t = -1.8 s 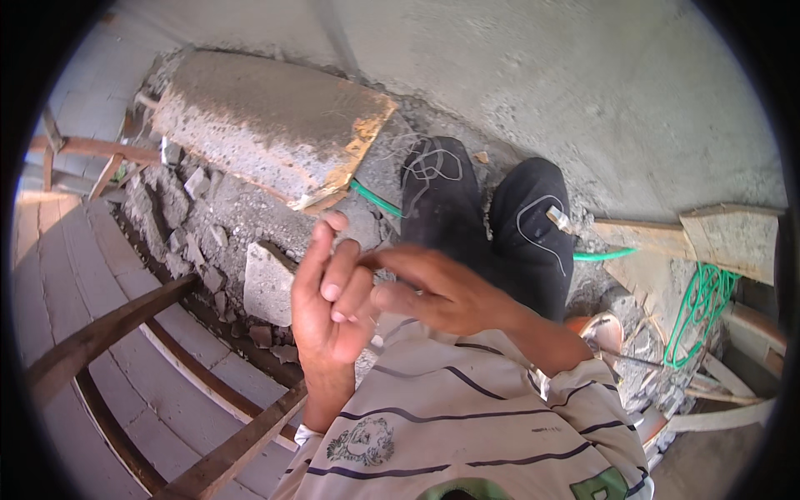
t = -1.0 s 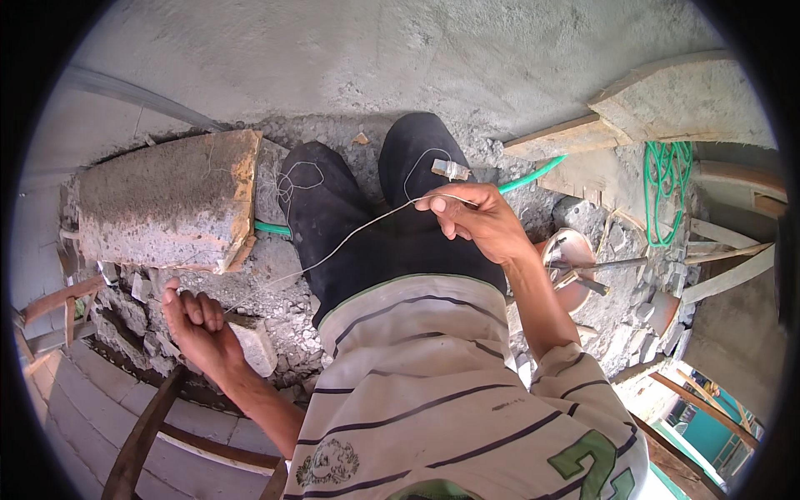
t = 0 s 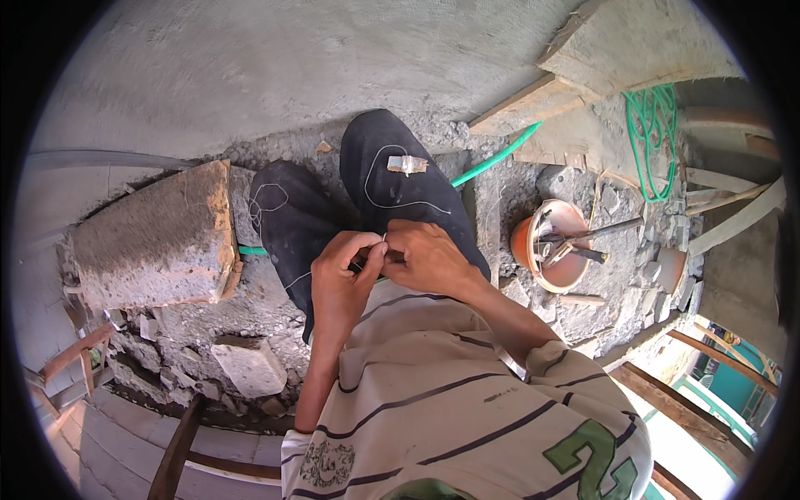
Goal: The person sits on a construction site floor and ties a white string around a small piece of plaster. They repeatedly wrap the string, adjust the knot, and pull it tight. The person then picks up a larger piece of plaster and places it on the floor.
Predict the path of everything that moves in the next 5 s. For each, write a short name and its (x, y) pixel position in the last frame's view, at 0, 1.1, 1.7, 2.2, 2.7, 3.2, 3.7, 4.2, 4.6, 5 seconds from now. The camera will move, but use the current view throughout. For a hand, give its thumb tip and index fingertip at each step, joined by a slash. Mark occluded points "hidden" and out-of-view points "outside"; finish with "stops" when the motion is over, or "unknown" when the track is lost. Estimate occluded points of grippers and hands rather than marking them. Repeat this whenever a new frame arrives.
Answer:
thin white string: (384, 240) (414, 209) (410, 207) (409, 205) (406, 202) (397, 208) (383, 201) (382, 196) (383, 188) (378, 186)
left hand: (382, 246)/(377, 239) (413, 214)/(413, 212) (412, 211)/(412, 208) (415, 212)/(414, 207) (410, 208)/(409, 206) (392, 213)/(395, 196) (373, 203)/(372, 195) (367, 195)/(364, 188) (380, 198)/(377, 195) (376, 191)/(378, 193)
right hand: (385, 260)/(391, 254) (433, 221)/(421, 211) (420, 206)/(413, 199) (418, 204)/(411, 195) (414, 205)/(408, 197) (399, 209)/(392, 211) (393, 206)/(386, 206) (397, 199)/(389, 201) (396, 197)/(385, 187) (391, 202)/(382, 186)

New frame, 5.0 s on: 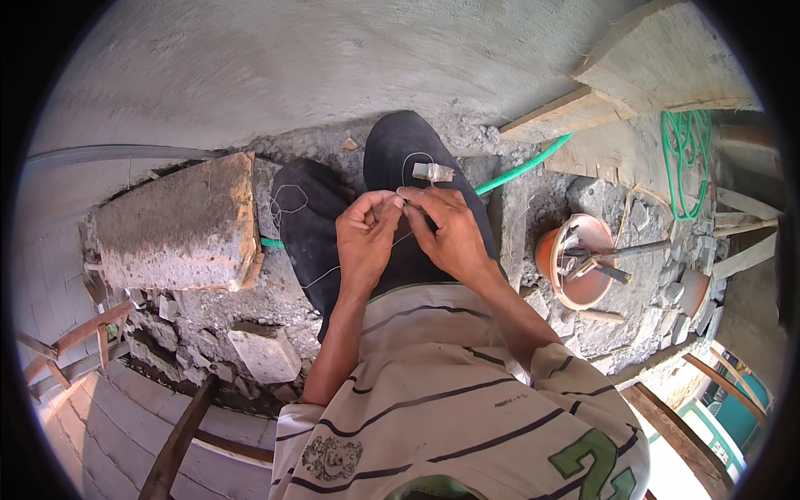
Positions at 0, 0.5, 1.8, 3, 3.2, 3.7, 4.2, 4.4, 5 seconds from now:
thin white string: (400, 194) (401, 192) (411, 191) (417, 192) (416, 194) (403, 192) (400, 198) (400, 197) (388, 205)
left hand: (398, 199)/(400, 200) (395, 197)/(399, 201) (411, 197)/(413, 200) (411, 195)/(412, 189) (410, 198)/(410, 194) (397, 192)/(397, 189) (388, 182)/(389, 180) (388, 184)/(388, 179) (324, 218)/(339, 231)
right hand: (412, 212)/(404, 195) (414, 205)/(408, 193) (424, 200)/(424, 191) (427, 197)/(427, 192) (426, 198)/(426, 193) (419, 204)/(419, 197) (417, 211)/(415, 206) (420, 211)/(417, 206) (419, 195)/(415, 192)

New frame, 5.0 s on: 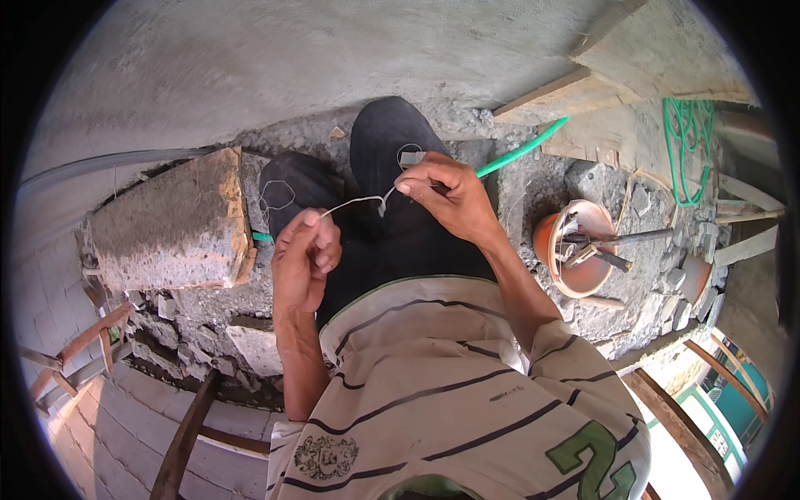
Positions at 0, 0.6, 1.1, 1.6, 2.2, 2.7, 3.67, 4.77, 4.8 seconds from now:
small wooden spool wound with string: (414, 157) (414, 157) (414, 157) (429, 158) (525, 174) (504, 175) (441, 182) (407, 204) (406, 211)
thin white string: (372, 199) (358, 207) (364, 211) (348, 232) (338, 243) (368, 230) (420, 207) (303, 271) (302, 270)
left hand: (307, 217)/(323, 230) (281, 193)/(281, 211) (289, 199)/(287, 220) (239, 255)/(244, 278) (208, 269)/(211, 286) (207, 274)/(213, 290) (408, 222)/(422, 231) (431, 254)/(431, 254) (428, 254)/(430, 254)
right hand: (406, 187)/(402, 184) (404, 204)/(393, 197) (411, 212)/(400, 195) (429, 163)/(429, 143) (541, 146)/(525, 152) (521, 146)/(514, 155) (446, 202)/(430, 156) (440, 212)/(434, 184) (440, 217)/(433, 188)

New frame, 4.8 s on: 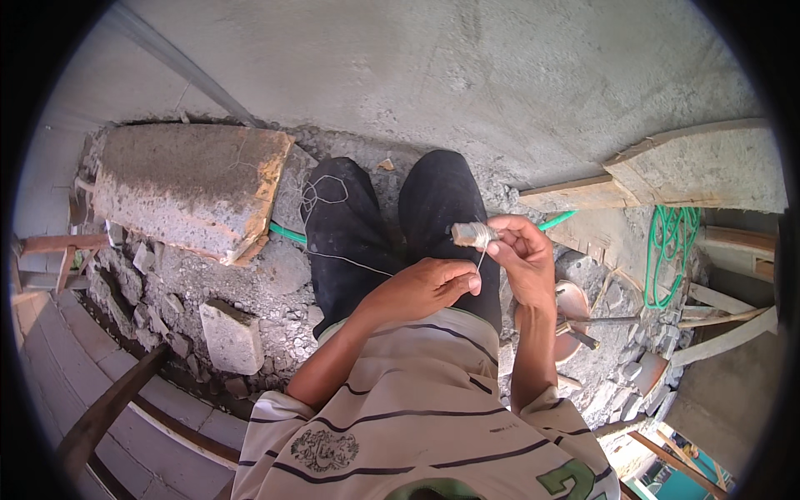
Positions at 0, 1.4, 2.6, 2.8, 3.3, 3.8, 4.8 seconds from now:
small wooden spool wound with string: (475, 235) (445, 251) (461, 248) (479, 272) (476, 277) (502, 249) (476, 232)
thin white string: (350, 261) (319, 270) (332, 260) (326, 269) (327, 262) (341, 255) (350, 225)
left hand: (470, 278)/(466, 281) (438, 284)/(433, 295) (463, 294)/(457, 297) (453, 285)/(451, 295) (462, 280)/(459, 290) (482, 314)/(475, 317) (474, 280)/(465, 279)
right hand: (485, 252)/(488, 228) (463, 262)/(463, 238) (479, 266)/(477, 243) (490, 291)/(488, 262) (494, 284)/(497, 262) (513, 268)/(517, 254) (491, 255)/(495, 236)

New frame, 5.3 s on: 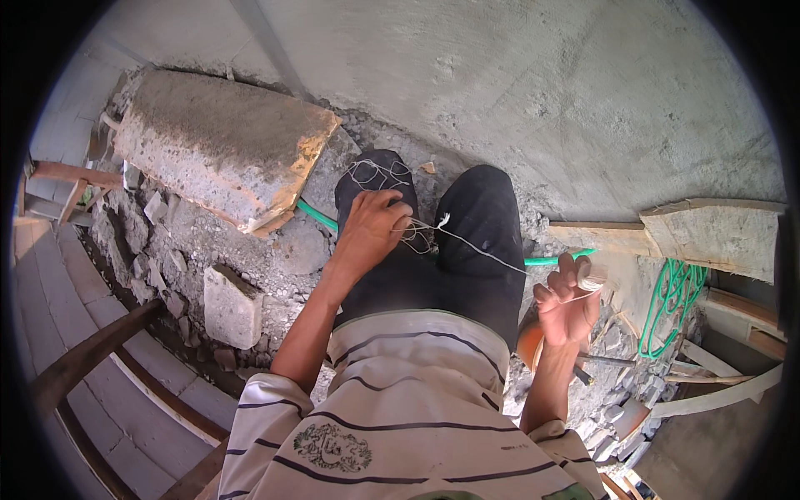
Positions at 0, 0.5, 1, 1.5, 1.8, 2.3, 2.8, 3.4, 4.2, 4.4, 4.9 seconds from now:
small wooden spool wound with string: (592, 281) (657, 282) (576, 223) (581, 216) (508, 258) (542, 233) (525, 256) (513, 234) (508, 289) (503, 244) (526, 289)
thin white string: (444, 227) (457, 236) (483, 239) (530, 250) (380, 231) (373, 250) (360, 260) (364, 265) (358, 255) (365, 245) (377, 243)
left hand: (408, 219)/(407, 213) (300, 187)/(307, 189) (362, 225)/(352, 174) (489, 263)/(492, 282) (500, 250)/(494, 259) (503, 288)/(491, 301) (495, 281)/(484, 300) (496, 285)/(484, 293) (499, 279)/(492, 283) (493, 277)/(486, 276) (497, 286)/(492, 292)
right hand: (603, 289)/(586, 268) (655, 293)/(651, 274) (594, 241)/(585, 226) (589, 243)/(586, 227) (518, 271)/(521, 257) (556, 252)/(552, 243) (533, 268)/(533, 256) (521, 255)/(527, 246) (530, 274)/(535, 260) (517, 265)/(524, 258) (541, 279)/(543, 271)

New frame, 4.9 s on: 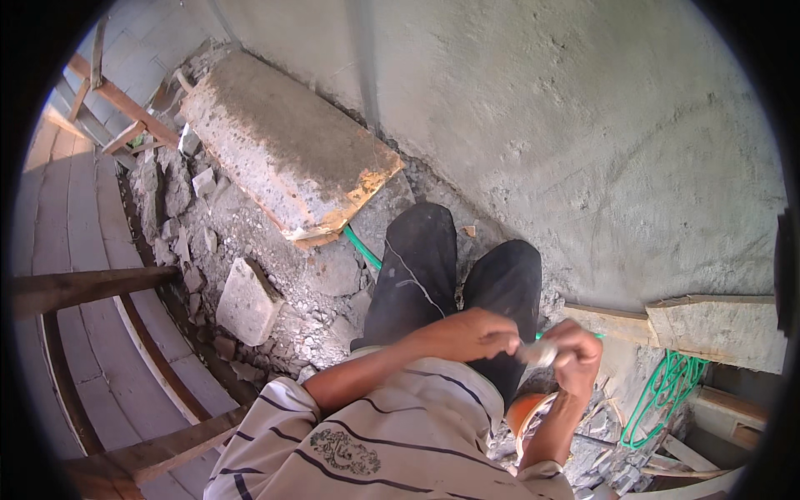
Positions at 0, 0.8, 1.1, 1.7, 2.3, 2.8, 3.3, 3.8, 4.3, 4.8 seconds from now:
small wooden spool wound with string: (538, 352) (516, 364) (573, 289) (592, 277) (514, 342) (530, 329) (507, 370) (531, 311) (543, 316) (477, 326)
thin white string: (420, 286) (408, 291) (425, 293) (525, 324) (508, 290) (436, 283) (435, 260) (437, 268) (443, 271) (467, 288)
left hand: (513, 346)/(507, 351) (510, 338)/(506, 342) (521, 338)/(517, 351) (488, 340)/(491, 354) (489, 244)/(487, 261) (483, 321)/(476, 327) (499, 337)/(492, 344) (510, 357)/(502, 355) (509, 368)/(499, 364) (442, 256)/(437, 245)
right hand: (552, 346)/(554, 340) (534, 376)/(540, 358) (572, 309)/(587, 302) (602, 296)/(595, 287) (519, 351)/(521, 342) (546, 331)/(540, 325) (530, 351)/(531, 341) (543, 330)/(548, 323) (548, 341)/(554, 334) (498, 336)/(498, 321)

